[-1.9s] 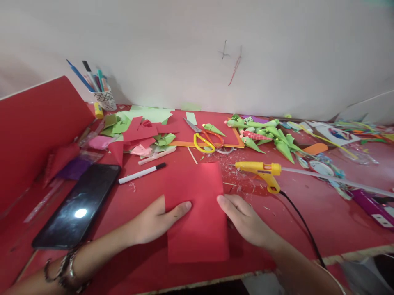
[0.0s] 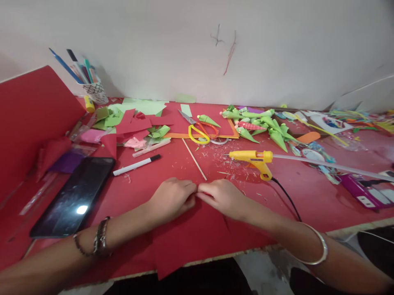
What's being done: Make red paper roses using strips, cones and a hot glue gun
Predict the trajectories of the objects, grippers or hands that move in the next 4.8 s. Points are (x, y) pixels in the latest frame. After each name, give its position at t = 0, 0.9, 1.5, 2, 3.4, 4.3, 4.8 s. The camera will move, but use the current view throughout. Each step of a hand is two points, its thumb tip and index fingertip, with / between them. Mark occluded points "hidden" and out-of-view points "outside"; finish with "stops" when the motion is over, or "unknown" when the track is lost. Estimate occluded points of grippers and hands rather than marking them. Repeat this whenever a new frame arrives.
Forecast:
red paper sheet: (190, 234) (196, 215) (200, 214) (194, 216) (194, 211) (197, 212) (197, 180)
left hand: (188, 195)/(188, 199) (180, 195)/(171, 204) (177, 196)/(167, 211) (178, 193)/(177, 199) (183, 191)/(170, 202) (190, 188)/(178, 200) (142, 160)/(152, 162)
right hand: (197, 194)/(204, 201) (210, 182)/(211, 192) (228, 184)/(231, 194) (202, 194)/(207, 198) (209, 185)/(213, 195) (199, 191)/(207, 200) (223, 166)/(236, 180)

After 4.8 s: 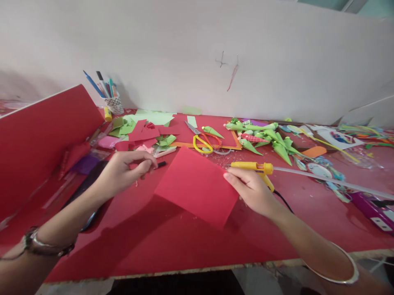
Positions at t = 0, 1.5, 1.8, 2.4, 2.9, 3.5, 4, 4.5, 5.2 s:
red paper sheet: (198, 186) (187, 186) (187, 185) (186, 185) (191, 186) (191, 191) (206, 180) (201, 197) (209, 205)
left hand: (150, 164)/(158, 167) (211, 221)/(197, 183) (208, 224)/(195, 185) (208, 222)/(196, 186) (200, 213)/(192, 192) (195, 203)/(192, 193) (162, 172)/(169, 176) (177, 162)/(186, 156) (187, 156)/(169, 170)
right hand: (222, 175)/(235, 188) (186, 223)/(192, 190) (188, 224)/(192, 192) (187, 223)/(189, 189) (192, 218)/(190, 192) (198, 211)/(191, 195) (221, 165)/(237, 181) (205, 176)/(204, 185) (222, 166)/(228, 182)

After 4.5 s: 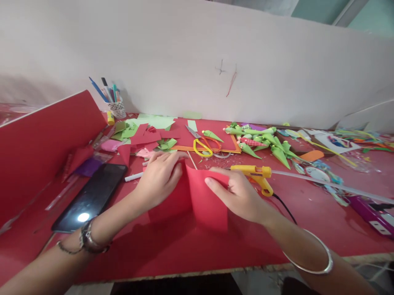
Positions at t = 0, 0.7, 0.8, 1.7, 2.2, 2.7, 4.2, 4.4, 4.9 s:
red paper sheet: (203, 199) (210, 207) (212, 209) (223, 191) (224, 179) (219, 180) (221, 227) (221, 229) (224, 227)
red paper half sheet: hidden hidden hidden (174, 199) (173, 182) (173, 166) (187, 134) stops
thin wooden stick: (194, 164) (194, 164) (194, 164) (194, 164) (194, 164) (194, 164) (194, 164) (198, 170) (188, 170)
left hand: (180, 165)/(189, 159) (190, 159)/(172, 172) (190, 158)/(173, 173) (174, 165)/(164, 178) (166, 171)/(169, 159) (164, 160)/(167, 173) (178, 167)/(179, 152) (196, 182)/(208, 176) (188, 174)/(190, 176)
right hand: (206, 178)/(205, 187) (223, 169)/(228, 185) (223, 170)/(225, 185) (236, 168)/(236, 182) (232, 174)/(227, 174) (224, 177)/(220, 172) (226, 204)/(220, 186) (228, 207)/(222, 184) (229, 204)/(228, 179)

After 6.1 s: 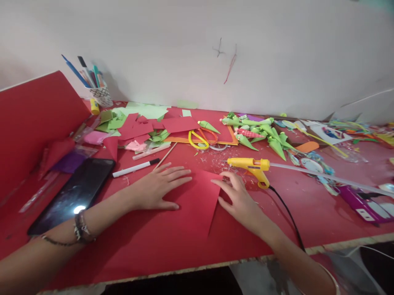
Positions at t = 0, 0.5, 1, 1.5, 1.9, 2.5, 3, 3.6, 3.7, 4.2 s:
left hand: (180, 205)/(192, 178) (186, 209)/(195, 182) (193, 207)/(196, 180) (193, 207)/(196, 175) (193, 211)/(195, 173) (191, 215)/(194, 175) (187, 223)/(195, 187) (184, 226)/(195, 193) stops
right hand: (223, 194)/(211, 183) (214, 209)/(208, 212) (202, 194)/(207, 198) (199, 188)/(205, 193) (200, 188)/(205, 192) (200, 187)/(207, 191) (201, 187)/(207, 191) (200, 202)/(195, 198) (198, 220)/(191, 215) (214, 221)/(204, 210)

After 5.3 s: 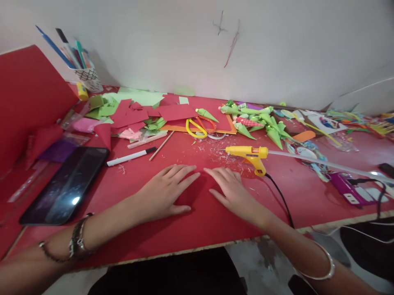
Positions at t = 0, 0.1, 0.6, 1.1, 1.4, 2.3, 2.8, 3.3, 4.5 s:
red paper sheet: (198, 190) (198, 189) (198, 194) (192, 198) (192, 192) (190, 181) (190, 181) (189, 180) (193, 181)
left hand: (191, 209)/(200, 176) (194, 207)/(201, 175) (188, 186)/(193, 184) (179, 193)/(187, 188) (177, 205)/(187, 194) (179, 192)/(174, 191) (174, 189)/(177, 178) (163, 197)/(184, 194) (155, 203)/(175, 198)
right hand: (212, 188)/(204, 171) (212, 188)/(204, 171) (204, 190)/(199, 171) (211, 194)/(198, 190) (207, 198)/(196, 194) (196, 187)/(204, 190) (196, 187)/(201, 187) (198, 186)/(196, 174) (229, 197)/(216, 192)

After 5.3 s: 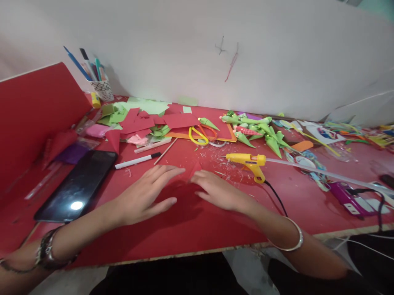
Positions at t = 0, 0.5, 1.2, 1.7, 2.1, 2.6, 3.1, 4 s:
red paper sheet: (190, 180) (199, 185) (204, 186) stops
left hand: (174, 198)/(183, 173) (188, 193)/(192, 189) (198, 184)/(199, 174) (197, 184)/(200, 176) (199, 187)/(203, 175) (200, 195)/(206, 180) (203, 223)/(208, 192) (203, 224)/(210, 191)
right hand: (196, 192)/(186, 186) (210, 181)/(205, 190) (213, 173)/(211, 171) (213, 179)/(211, 180) (216, 182)/(214, 181) (217, 190)/(215, 186) (218, 196)/(215, 188) (227, 202)/(223, 203)

